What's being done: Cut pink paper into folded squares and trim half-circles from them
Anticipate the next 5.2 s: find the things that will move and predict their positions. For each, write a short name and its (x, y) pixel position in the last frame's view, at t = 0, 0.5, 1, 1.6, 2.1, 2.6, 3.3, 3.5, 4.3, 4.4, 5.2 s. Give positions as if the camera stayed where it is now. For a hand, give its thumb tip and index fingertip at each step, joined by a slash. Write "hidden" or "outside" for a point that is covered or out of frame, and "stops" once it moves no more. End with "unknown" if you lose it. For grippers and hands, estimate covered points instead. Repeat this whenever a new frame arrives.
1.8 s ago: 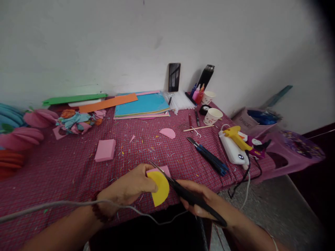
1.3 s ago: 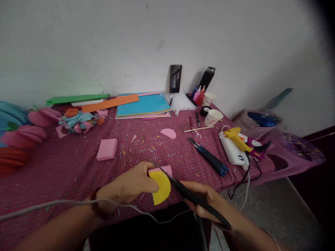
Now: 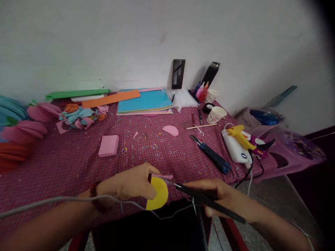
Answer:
black scissors: (191, 192) (191, 192) (192, 190) (193, 188) (189, 163) (178, 156) (173, 148) (182, 149) (186, 126) (186, 125) (189, 128)
yellow half-circle template: (159, 194) (157, 198) (157, 197) (159, 191) (141, 155) (130, 131) (136, 124) (137, 125) (125, 109) (125, 114) (150, 147)
pink paper half-circle: hidden hidden hidden hidden (153, 160) hidden hidden hidden (137, 125) stops
pink paper with curved cutout: (169, 177) (168, 179) (168, 178) (175, 173) (168, 180) stops
left hand: (152, 196)/(160, 193) (150, 202)/(157, 200) (149, 200)/(157, 198) (153, 196)/(159, 195) (141, 166)/(148, 169) (131, 135)/(133, 126) (134, 120)/(135, 118) (137, 130)/(140, 124) (128, 111)/(127, 112) (126, 116)/(125, 115) (111, 152)/(117, 131)
right hand: (203, 219)/(181, 188) (206, 218)/(182, 188) (202, 214)/(181, 186) (204, 209)/(184, 185) (189, 171)/(182, 154) (187, 165)/(177, 151) (182, 155)/(174, 143) (190, 157)/(182, 145) (191, 132)/(189, 126) (190, 132)/(188, 127) (145, 143)/(143, 134)

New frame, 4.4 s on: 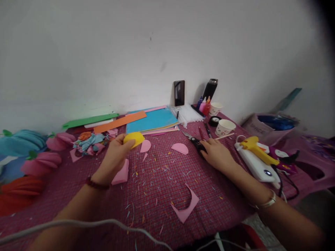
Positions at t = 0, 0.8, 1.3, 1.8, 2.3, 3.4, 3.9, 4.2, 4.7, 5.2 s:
yellow half-circle template: (135, 139) (160, 172) (161, 177) stops
folded pink paper: (121, 172) (121, 172) (120, 171) (115, 168) (127, 172) (143, 164) (146, 168) (150, 171) (144, 169) (148, 162)
left hand: (136, 140)/(134, 139) (122, 179)/(126, 156) (120, 181)/(128, 156) (115, 175)/(117, 148) (128, 185)/(133, 149) (140, 171)/(139, 167) (139, 172)/(138, 178) (145, 175)/(144, 180) (143, 176)/(142, 175) (144, 169)/(146, 168)
right hand: (200, 149)/(198, 143) (156, 166)/(153, 157) (159, 168)/(154, 162) (160, 161)/(155, 156) (142, 164)/(141, 174) (151, 168)/(153, 166) (160, 165)/(156, 163) (167, 165)/(168, 164) (160, 168)/(154, 156) (155, 164)/(150, 152)

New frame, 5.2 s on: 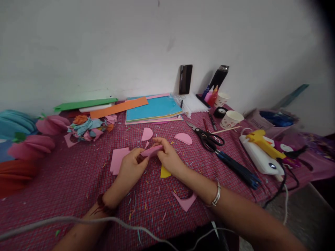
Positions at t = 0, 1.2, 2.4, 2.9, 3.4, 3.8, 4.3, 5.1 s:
yellow half-circle template: (165, 171) (163, 170) (153, 160) (156, 157) (155, 158) (155, 159) (154, 153) (155, 160)
folded pink paper: (152, 151) (134, 148) (150, 154) (153, 153) (153, 153) (154, 154) (149, 147) (152, 157)
left hand: (147, 157)/(149, 157) (130, 158)/(129, 154) (146, 165)/(147, 165) (149, 158)/(145, 163) (148, 160)/(144, 164) (146, 159)/(142, 165) (148, 161)/(146, 163) (147, 162)/(140, 170)
right hand: (158, 153)/(152, 140) (165, 168)/(157, 172) (162, 158)/(162, 160) (163, 157)/(160, 151) (162, 156)/(164, 157) (162, 156)/(164, 158) (160, 148)/(162, 157) (163, 159)/(166, 161)

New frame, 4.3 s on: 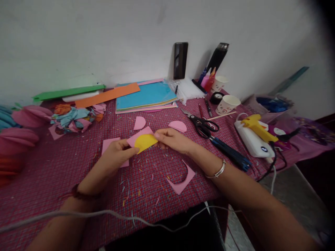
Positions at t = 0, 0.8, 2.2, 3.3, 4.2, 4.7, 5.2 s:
black scissors: (199, 123) (199, 123) (199, 123) (199, 123) (199, 123) (195, 121) (194, 140)
yellow half-circle template: (145, 142) (147, 149) (148, 148) (136, 135) (102, 141) (114, 139) (110, 164)
folded pink paper: (141, 136) (145, 146) (147, 142) (138, 127) (101, 128) (114, 126) (98, 145)
left hand: (140, 151)/(139, 152) (140, 152)/(133, 160) (142, 151)/(136, 155) (138, 140)/(135, 138) (109, 149)/(100, 141) (118, 147)/(108, 143) (120, 166)/(104, 172)
right hand: (152, 137)/(155, 146) (156, 148)/(159, 150) (155, 150)/(157, 152) (196, 140)/(193, 141) (234, 158)/(229, 148) (202, 128)/(199, 125) unknown

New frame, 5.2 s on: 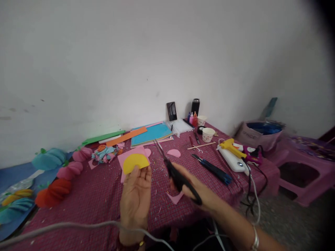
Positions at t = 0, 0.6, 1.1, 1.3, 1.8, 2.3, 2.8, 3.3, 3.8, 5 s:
black scissors: (181, 159) (167, 193) (170, 191) (171, 191) (170, 191) (170, 192) (171, 192) (172, 190) (172, 189) (177, 191)
yellow half-circle template: (136, 163) (139, 166) (143, 165) (144, 165) (145, 165) (144, 166) (143, 166) (149, 168) stops
folded pink paper: (132, 155) (135, 159) (140, 157) (141, 157) (142, 157) (141, 157) (142, 158) (147, 159) stops
left hand: (139, 166)/(134, 165) (143, 166)/(141, 167) (147, 166)/(144, 166) (149, 166)/(144, 166) (153, 168)/(145, 167) (151, 169)/(143, 169) (151, 170)/(141, 172) (156, 171)/(148, 171) (155, 171)/(148, 171) (152, 168)/(145, 168)

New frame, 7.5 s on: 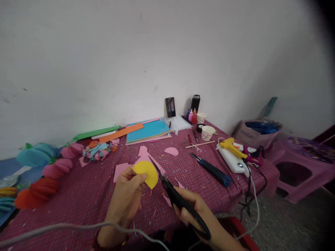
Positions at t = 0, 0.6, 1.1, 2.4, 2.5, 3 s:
yellow half-circle template: (147, 172) (142, 176) (135, 175) (155, 190) (154, 190) (156, 187)
folded pink paper: (151, 163) (145, 162) (141, 162) (161, 177) (160, 176) (162, 174)
left hand: (151, 173)/(148, 169) (145, 178)/(144, 170) (137, 176)/(139, 171) (154, 195)/(159, 190) (154, 193)/(159, 188) (156, 191)/(160, 186)
right hand: (183, 215)/(165, 194) (180, 220)/(165, 196) (176, 214)/(162, 197) (191, 209)/(170, 198) stops

